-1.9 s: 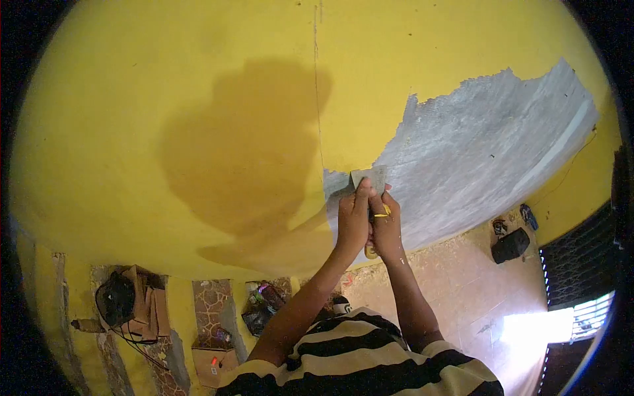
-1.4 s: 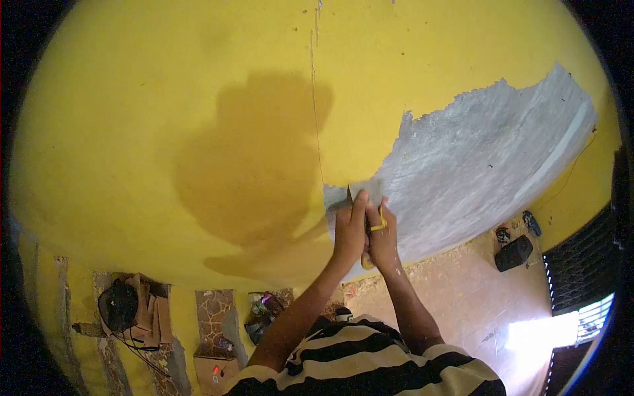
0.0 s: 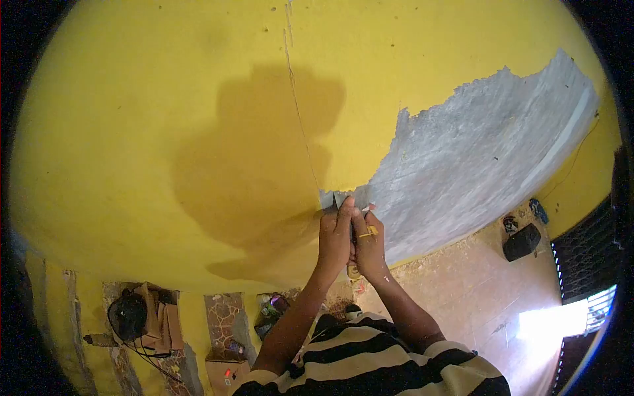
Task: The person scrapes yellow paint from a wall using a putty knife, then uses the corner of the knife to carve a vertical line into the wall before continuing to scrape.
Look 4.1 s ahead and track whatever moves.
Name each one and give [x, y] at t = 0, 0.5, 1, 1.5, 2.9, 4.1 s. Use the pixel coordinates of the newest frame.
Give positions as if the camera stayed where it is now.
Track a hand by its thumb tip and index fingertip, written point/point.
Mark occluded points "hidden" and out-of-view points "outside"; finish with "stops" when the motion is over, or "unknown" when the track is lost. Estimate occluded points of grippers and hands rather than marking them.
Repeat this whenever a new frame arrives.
putty knife with yellow handle: [353, 226] [350, 227] [340, 234] [352, 206] [367, 221] [361, 216]
left hand: [348, 199]/[364, 205] [342, 203]/[357, 219] [335, 208]/[350, 219] [346, 182]/[363, 197] [361, 193]/[376, 202] [357, 189]/[370, 195]
right hand: [355, 211]/[348, 222] [351, 215]/[344, 221] [343, 219]/[338, 225] [354, 195]/[346, 199] [368, 207]/[361, 216] [360, 207]/[355, 217]

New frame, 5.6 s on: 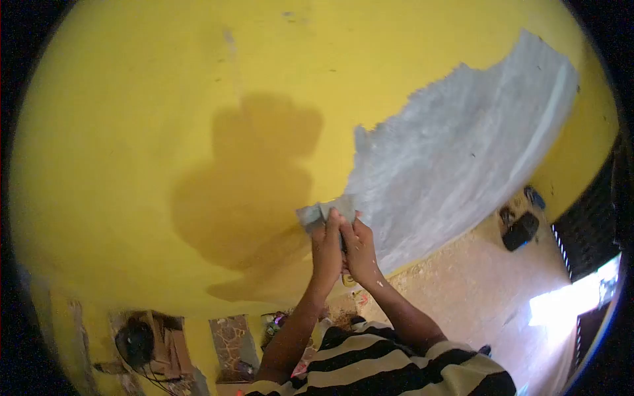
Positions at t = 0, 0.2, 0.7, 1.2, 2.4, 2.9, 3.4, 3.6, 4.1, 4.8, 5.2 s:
putty knife with yellow handle: [343, 233] [341, 233] [343, 236] [344, 239] [344, 231] [350, 227] [349, 229] [348, 231] [329, 244] [336, 235] [339, 228]
left hand: [339, 215]/[350, 216] [336, 216]/[346, 215] [333, 213]/[352, 216] [337, 213]/[355, 219] [340, 206]/[359, 214] [342, 207]/[361, 221] [339, 205]/[362, 212] [335, 209]/[358, 215] [320, 214]/[341, 218] [330, 212]/[349, 217] [332, 201]/[352, 211]
right hand: [343, 219]/[334, 229] [344, 223]/[336, 227] [343, 223]/[335, 224] [346, 221]/[337, 228] [346, 213]/[340, 225] [350, 212]/[342, 226] [350, 215]/[343, 224] [347, 218]/[340, 231] [331, 226]/[325, 234] [337, 222]/[330, 227] [341, 212]/[334, 221]

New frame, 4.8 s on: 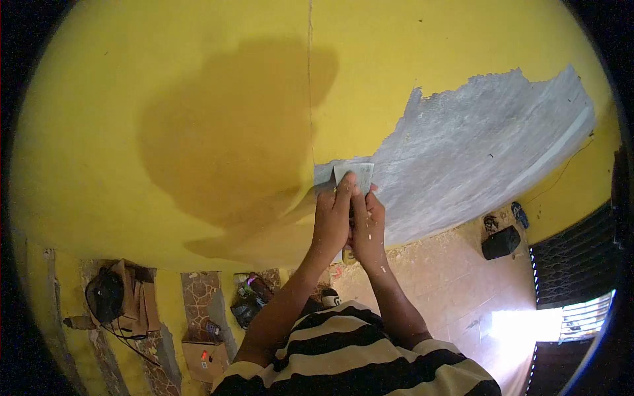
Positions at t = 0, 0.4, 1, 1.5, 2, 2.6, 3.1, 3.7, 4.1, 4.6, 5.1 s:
putty knife with yellow handle: [352, 204] [359, 197] [365, 198] [364, 198] [359, 204] [370, 181] [366, 201] [377, 177] [378, 177] [381, 172] [352, 219]
left hand: [353, 176]/[368, 186] [361, 164]/[376, 180] [364, 166]/[380, 181] [363, 169]/[380, 185] [359, 175]/[378, 182] [368, 158]/[385, 171] [367, 172]/[383, 183] [377, 149]/[393, 164] [380, 151]/[389, 172] [382, 143]/[400, 159] [353, 195]/[365, 200]
right hand: [356, 190]/[344, 194] [365, 179]/[353, 188] [369, 184]/[355, 190] [368, 185]/[355, 191] [365, 184]/[353, 193] [375, 169]/[360, 183] [373, 182]/[359, 191] [384, 161]/[366, 173] [383, 165]/[367, 168] [387, 159]/[371, 171] [369, 242]/[358, 243]

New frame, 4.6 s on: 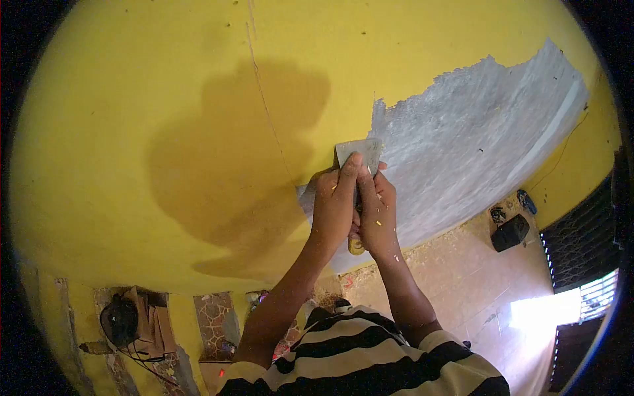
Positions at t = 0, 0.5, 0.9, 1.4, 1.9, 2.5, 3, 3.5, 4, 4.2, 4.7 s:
putty knife with yellow handle: [358, 186] [342, 232] [347, 240] [357, 243] [358, 257] [365, 263] [363, 262] [364, 258] [365, 268] [360, 272] [361, 277]
left hand: [353, 159]/[376, 171] [339, 209]/[353, 213] [348, 221]/[358, 224] [337, 266]/[349, 249] [343, 280]/[341, 267] [349, 274]/[354, 254] [350, 273]/[353, 256] [385, 303]/[398, 298] [356, 276]/[360, 270] [339, 276]/[343, 268] [352, 277]/[358, 264]
right hand: [361, 173]/[349, 186] [364, 252]/[355, 254] [368, 258]/[363, 248] [353, 247]/[352, 257] [358, 260]/[363, 260] [363, 263]/[369, 267] [357, 254]/[362, 264] [360, 254]/[364, 260] [360, 265]/[363, 270] [359, 280]/[362, 280] [356, 277]/[359, 278]

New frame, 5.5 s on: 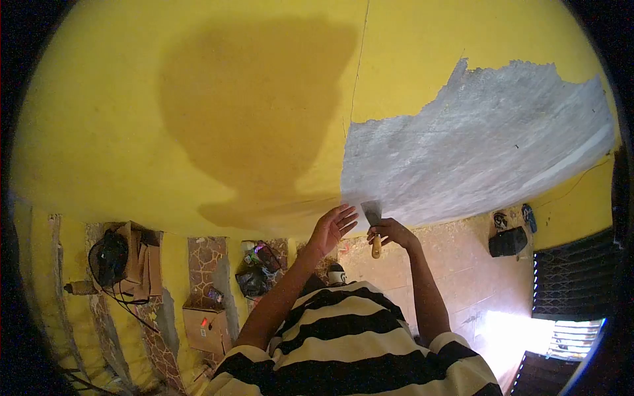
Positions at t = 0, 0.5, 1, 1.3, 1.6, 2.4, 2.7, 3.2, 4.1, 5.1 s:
putty knife with yellow handle: [375, 226] [387, 183] [369, 172] [368, 170] [370, 169] [360, 166] [359, 163] [363, 166] [360, 184] [357, 182]
left hand: [336, 210]/[348, 207] [362, 207]/[375, 194] [352, 213]/[355, 175] [343, 211]/[352, 168] [342, 203]/[353, 166] [340, 208]/[347, 203] [347, 204]/[354, 195] [347, 203]/[355, 190] [356, 195]/[361, 184] [347, 199]/[350, 184]
right hand: [374, 230]/[371, 235] [387, 187]/[385, 170] [365, 185]/[379, 148] [363, 180]/[377, 143] [363, 178]/[375, 139] [347, 184]/[355, 145] [348, 178]/[355, 143] [360, 181]/[363, 144] [361, 169]/[356, 152] [362, 158]/[349, 162]

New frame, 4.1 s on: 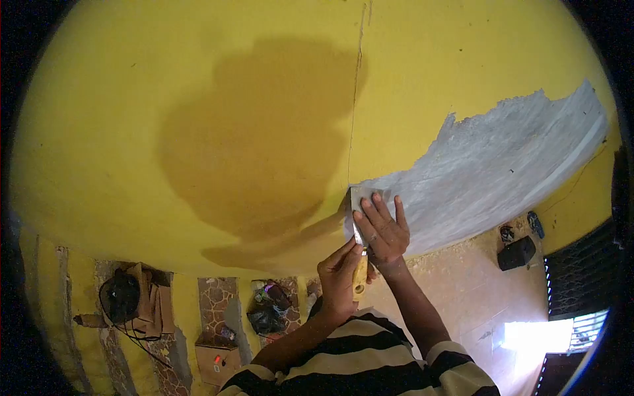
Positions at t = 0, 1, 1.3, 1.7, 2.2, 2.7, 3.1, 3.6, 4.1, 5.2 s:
putty knife with yellow handle: [362, 238] [359, 235] [360, 227] [360, 228] [357, 229] [358, 233] [357, 228] [357, 233] [356, 220] [357, 220]
left hand: [359, 248]/[363, 236] [351, 252]/[353, 236] [351, 246]/[349, 230] [354, 246]/[348, 229] [351, 245]/[349, 230] [348, 242]/[354, 244] [345, 245]/[349, 235] [346, 242]/[351, 238] [344, 242]/[345, 231] [345, 236]/[352, 236]
right hand: [362, 224]/[356, 210] [362, 215]/[351, 218] [361, 211]/[352, 215] [360, 208]/[351, 210] [359, 209]/[351, 215] [360, 207]/[352, 218] [361, 203]/[351, 215] [362, 203]/[350, 216] [363, 194]/[352, 210] [360, 193]/[350, 205]

